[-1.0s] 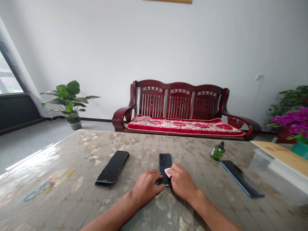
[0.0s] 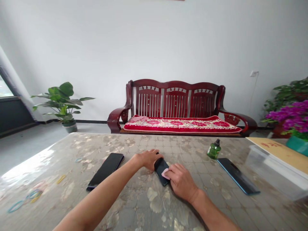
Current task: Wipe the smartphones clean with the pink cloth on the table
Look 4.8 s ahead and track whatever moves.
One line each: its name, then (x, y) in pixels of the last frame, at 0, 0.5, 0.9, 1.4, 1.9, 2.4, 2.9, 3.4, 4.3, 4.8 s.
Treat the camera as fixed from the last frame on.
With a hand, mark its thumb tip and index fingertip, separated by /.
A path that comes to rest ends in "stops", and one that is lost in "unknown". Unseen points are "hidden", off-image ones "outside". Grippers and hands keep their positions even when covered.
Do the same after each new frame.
small pink cloth: (166, 173) (172, 165) (169, 170) (172, 168) (171, 164) (160, 164) (156, 166) (158, 169) (168, 165) (168, 163)
left hand: (152, 172)/(163, 159) (155, 179)/(152, 167) (152, 180)/(151, 166) (152, 179)/(151, 167) (153, 178)/(151, 166) (153, 178)/(151, 166) (153, 178)/(151, 166) (153, 177)/(151, 165) (152, 178)/(149, 164) (151, 169)/(150, 162)
right hand: (169, 176)/(166, 178) (176, 167)/(171, 165) (172, 174)/(166, 172) (176, 172)/(170, 171) (174, 167)/(168, 166) (164, 165)/(161, 167) (160, 168)/(156, 170) (162, 171)/(158, 173) (172, 168)/(166, 165) (172, 165)/(166, 161)

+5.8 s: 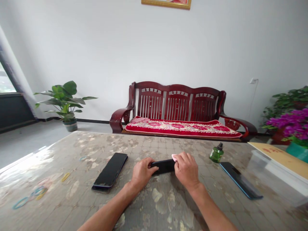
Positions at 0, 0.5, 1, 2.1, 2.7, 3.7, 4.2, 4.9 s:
dark blue smartphone: (163, 166) (163, 167) (166, 166) (167, 161) (167, 158) (161, 164) (161, 164) (167, 176)
small pink cloth: (175, 157) (170, 159) (183, 157) (181, 155) (182, 152) (176, 157) (170, 163) (174, 159)
left hand: (154, 167)/(154, 167) (155, 167)/(155, 167) (157, 168)/(158, 165) (169, 159)/(170, 160) (165, 156)/(166, 155) (162, 153)/(160, 155) (161, 153)/(159, 155) (158, 174)/(162, 173)
right hand: (178, 161)/(173, 159) (174, 163)/(168, 160) (184, 159)/(181, 157) (183, 157)/(179, 154) (183, 154)/(179, 151) (177, 158)/(174, 156) (173, 167)/(168, 163) (174, 162)/(172, 159)

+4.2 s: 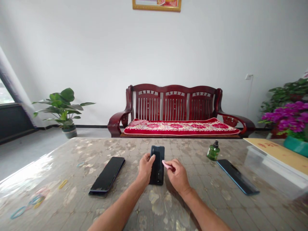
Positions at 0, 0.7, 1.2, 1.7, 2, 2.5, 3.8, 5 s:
dark blue smartphone: (157, 165) (163, 176) (159, 178) (159, 178) stops
small pink cloth: (167, 164) (170, 160) (164, 164) (163, 167) (163, 166) (163, 166) (158, 169) (154, 165)
left hand: (157, 154)/(155, 156) (154, 175)/(159, 174) (150, 182)/(157, 183) (150, 185)/(160, 183) (149, 186)/(161, 182) (149, 186)/(162, 182) (156, 199)/(158, 177) (152, 197)/(157, 182)
right hand: (169, 167)/(164, 164) (170, 162)/(169, 160) (165, 166)/(163, 163) (164, 169)/(162, 166) (163, 168)/(162, 166) (163, 167)/(162, 165) (162, 171)/(155, 172) (157, 167)/(154, 170)

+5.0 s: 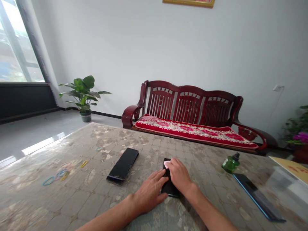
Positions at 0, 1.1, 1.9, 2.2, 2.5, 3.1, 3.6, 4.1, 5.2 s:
small pink cloth: (167, 164) (172, 165) (172, 165) (172, 162) (173, 169) stops
right hand: (170, 167)/(166, 168) (174, 167)/(170, 166) (175, 171)/(168, 164) (175, 168)/(169, 162) (176, 173)/(169, 167) (177, 172)/(172, 166) (176, 172)/(171, 168) stops

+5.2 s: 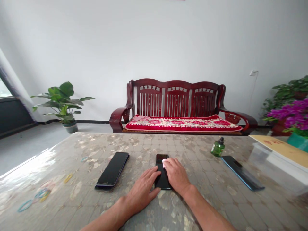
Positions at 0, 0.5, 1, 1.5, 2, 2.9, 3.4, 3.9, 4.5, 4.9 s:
small pink cloth: (165, 162) (164, 162) (164, 162) (162, 162) (163, 161) (163, 162) (161, 161) (158, 164) (161, 161) (165, 168)
left hand: (155, 189)/(161, 175) (156, 190)/(161, 175) (157, 190)/(161, 176) (157, 189)/(160, 176) (156, 189)/(160, 176) (157, 188)/(160, 175) (158, 190)/(161, 178) (161, 192)/(161, 183) (160, 193)/(161, 181) (160, 192)/(161, 180)
right hand: (166, 166)/(162, 165) (166, 165)/(162, 165) (166, 166)/(162, 164) (165, 165)/(160, 164) (166, 166)/(161, 165) (166, 165)/(161, 164) (163, 162)/(160, 164) (161, 166)/(158, 168) (165, 163)/(161, 166) (169, 169)/(164, 171)

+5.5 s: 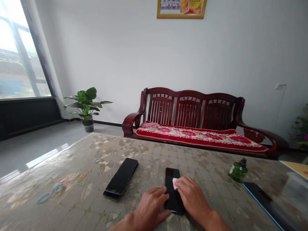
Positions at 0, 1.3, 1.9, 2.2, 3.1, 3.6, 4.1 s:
dark blue smartphone: (173, 190) (174, 185) (178, 178) stops
small pink cloth: (175, 183) (176, 169) (180, 170) (180, 176) stops
left hand: (170, 215)/(171, 201) (169, 206)/(172, 193) (173, 194)/(174, 187) (174, 193)/(176, 186) (173, 193)/(176, 183) (174, 192)/(176, 183) (173, 190)/(177, 183)
right hand: (180, 186)/(174, 188) (179, 174)/(175, 176) (182, 173)/(179, 175) (184, 179)/(179, 181) stops

